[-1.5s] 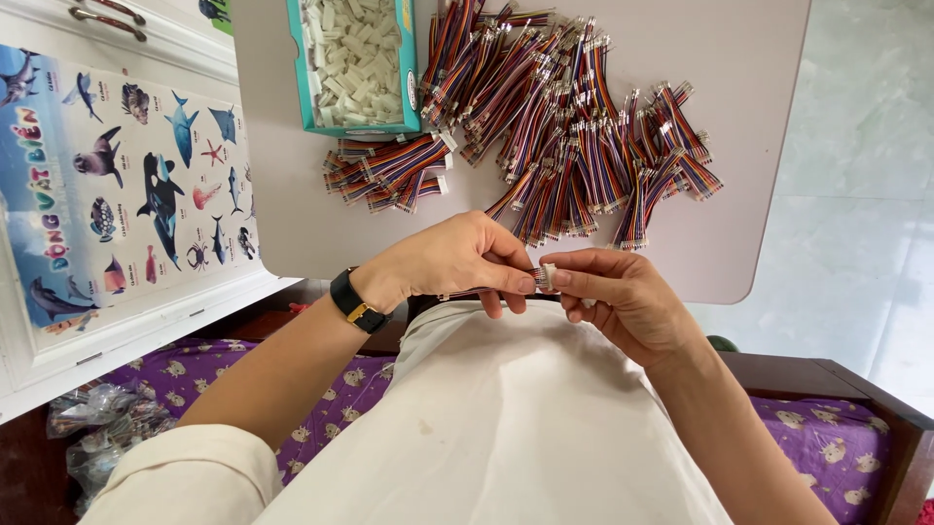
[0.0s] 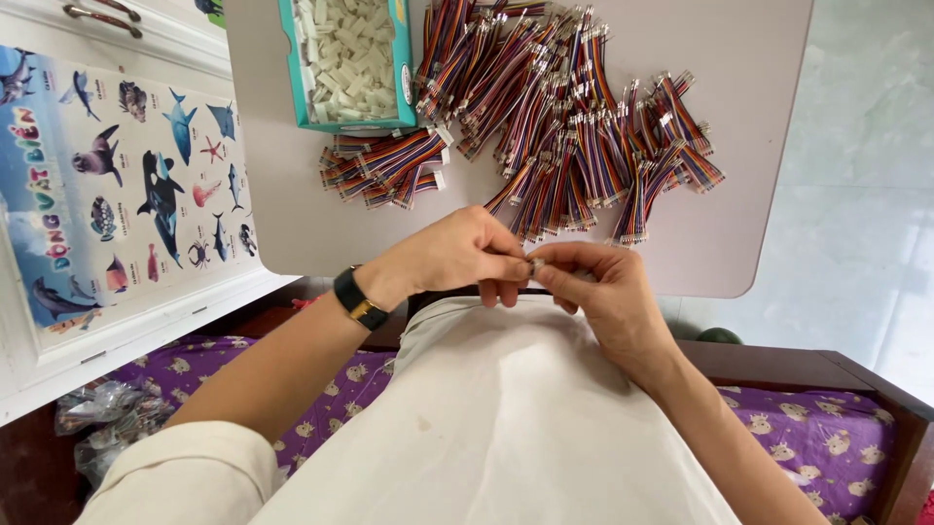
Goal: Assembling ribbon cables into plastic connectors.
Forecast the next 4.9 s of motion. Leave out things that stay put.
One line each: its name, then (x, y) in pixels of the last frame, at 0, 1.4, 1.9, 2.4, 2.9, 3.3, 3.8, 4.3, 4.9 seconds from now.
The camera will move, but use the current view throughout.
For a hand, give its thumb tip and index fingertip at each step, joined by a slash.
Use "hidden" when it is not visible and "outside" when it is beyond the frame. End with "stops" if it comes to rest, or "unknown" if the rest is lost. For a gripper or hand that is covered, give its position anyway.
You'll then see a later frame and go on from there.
multicolored ribbon cable: (504, 274) (419, 150) hidden hidden hidden hidden hidden hidden hidden
multicolored ribbon cable: (509, 190) (509, 190) (537, 197) (518, 235) (542, 221) (513, 215) (526, 236) (514, 242) (486, 263)
white plastic connector: (536, 267) (440, 133) hidden hidden hidden hidden hidden hidden hidden
white plastic connector: hidden hidden hidden hidden hidden (573, 229) (557, 252) (552, 257) (548, 262)
left hand: (525, 273)/(528, 288) (438, 172)/(435, 131) (525, 228)/(521, 232) (527, 194)/(544, 186) (565, 232)/(565, 248) (536, 214)/(547, 217) (547, 259)/(547, 275) (545, 269)/(551, 279) (531, 271)/(531, 283)
right hand: (534, 275)/(536, 256) (580, 223)/(569, 218) (520, 254)/(509, 255) (528, 293)/(513, 282) (566, 201)/(558, 200) (591, 240)/(572, 195) (564, 232)/(564, 229) (556, 254)/(540, 228) (563, 265)/(548, 245)

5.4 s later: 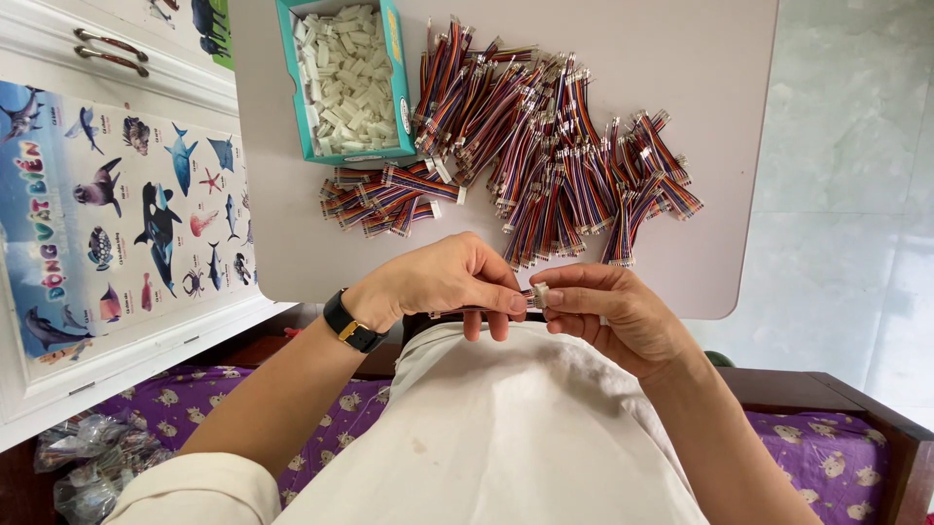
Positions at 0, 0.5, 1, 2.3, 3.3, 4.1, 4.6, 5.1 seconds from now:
multicolored ribbon cable: (482, 305) (487, 306) (500, 290) (513, 267) (521, 266) (410, 179) (365, 175) (365, 175)
white plastic connector: (540, 295) (541, 296) (544, 287) (543, 268) (545, 270) (432, 168) (400, 170) (400, 170)
left hand: (519, 309)/(525, 316) (523, 304)/(529, 310) (531, 300)/(526, 309) (527, 263)/(524, 256) (525, 275)/(515, 276) (426, 179)/(421, 169) (515, 268)/(498, 269) (544, 299)/(537, 274)
right hand: (556, 297)/(541, 276) (558, 296)/(545, 277) (547, 293)/(547, 276) (544, 273)/(544, 261) (545, 275)/(544, 263) (568, 247)/(554, 251) (560, 254)/(550, 254) (534, 260)/(524, 260)

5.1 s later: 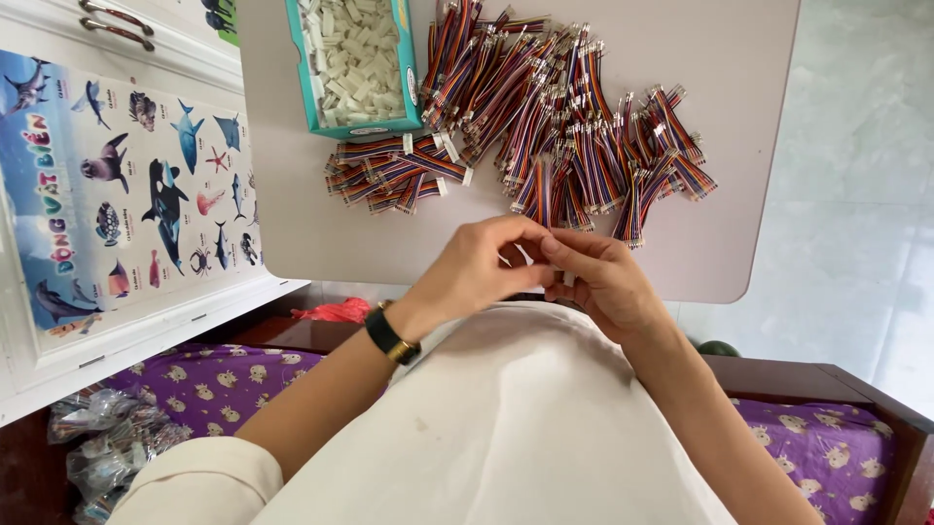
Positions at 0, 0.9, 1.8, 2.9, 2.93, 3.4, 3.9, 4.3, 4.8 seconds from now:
multicolored ribbon cable: (541, 197) (506, 255) (504, 260) (542, 283) (548, 282) (597, 297) (617, 295) (608, 285) (609, 282)
white plastic connector: hidden hidden (543, 249) (563, 275) (566, 276) (594, 295) (605, 296) (598, 293) (598, 293)
left hand: (556, 278)/(549, 252) (530, 237)/(543, 236) (531, 261)/(539, 271) (558, 285)/(557, 298) (560, 286)/(559, 299) (591, 301)/(585, 313) (604, 301)/(598, 313) (600, 296)/(597, 305) (596, 298)/(589, 304)
right hand: (546, 238)/(535, 239) (567, 238)/(548, 242) (560, 252)/(552, 218) (571, 282)/(561, 268) (572, 282)/(562, 268) (608, 296)/(595, 285) (620, 299)/(609, 284) (610, 299)/(604, 285) (610, 292)/(601, 282)

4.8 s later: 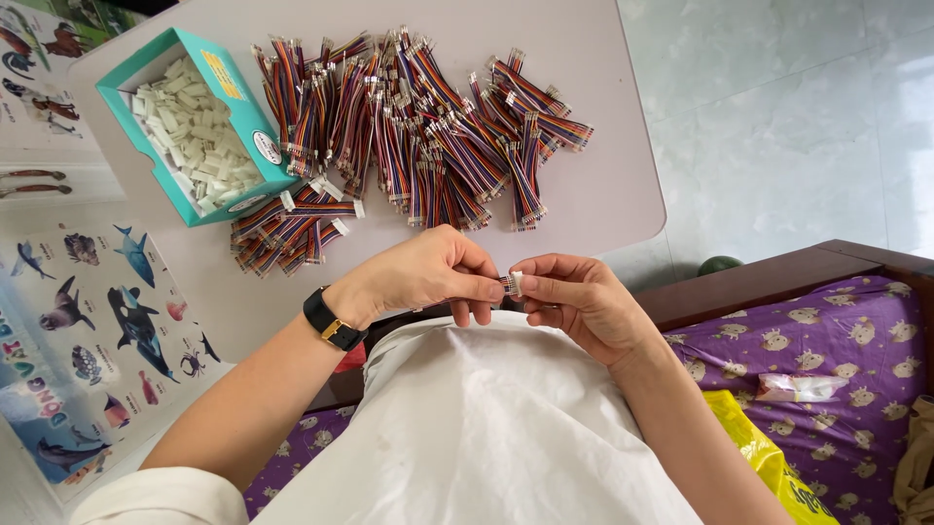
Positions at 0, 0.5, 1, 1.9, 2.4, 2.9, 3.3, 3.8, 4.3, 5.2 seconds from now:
multicolored ribbon cable: (470, 293) (475, 277) (449, 291) (438, 298) (285, 212) hidden hidden hidden hidden hidden
white plastic connector: (517, 283) (510, 271) (483, 283) (468, 289) hidden hidden hidden hidden hidden hidden
bundle of ribbon cables with white connectors: (290, 230) (290, 230) (290, 230) (290, 230) (286, 226) (319, 226) (342, 230) (251, 165) outside hidden
left hand: (500, 296)/(500, 303) (501, 283)/(499, 296) (470, 294)/(469, 316) (439, 305)/(442, 320) (342, 235)/(311, 203) (339, 243)/(299, 200) (350, 249)/(324, 215) (237, 149)/(247, 141) outside (220, 196)/(217, 172)
right hand: (524, 279)/(518, 271) (511, 273)/(512, 266) (483, 289)/(485, 276) (470, 289)/(471, 277) (477, 239)/(469, 254) (424, 258)/(421, 269) (394, 252)/(391, 262) (399, 231)/(395, 239) (436, 249)/(424, 246) (219, 162)/(252, 160)

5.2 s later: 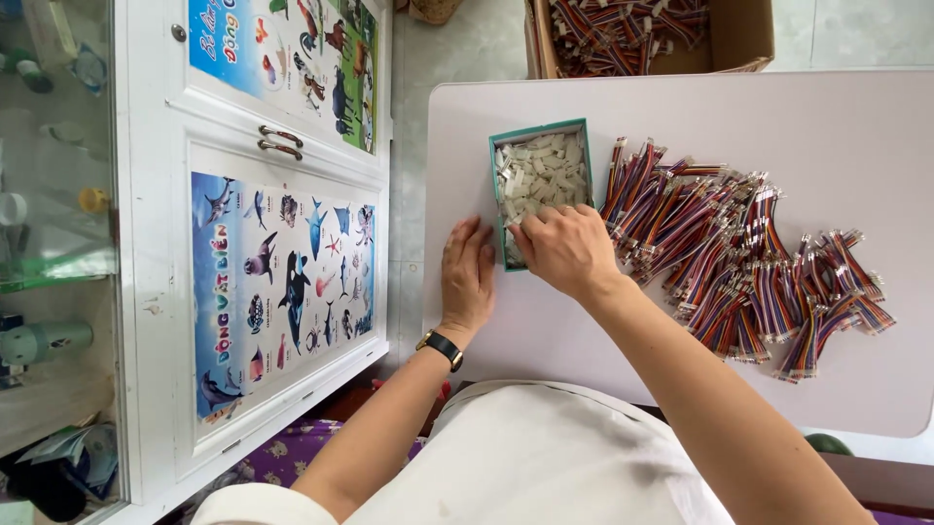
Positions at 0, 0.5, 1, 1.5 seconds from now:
handful of white plastic connectors: (552, 222) (679, 260) (776, 378) (755, 365)
large pile of ribbon cables: (734, 260) (734, 260) (751, 286) (745, 286)
left hand: (490, 248)/(493, 226) (546, 281)/(554, 267) (658, 244)/(641, 163) (599, 289)/(603, 262)
right hand: (516, 228)/(536, 235) (684, 197)/(670, 229) (791, 321)/(762, 348) (764, 306)/(734, 332)

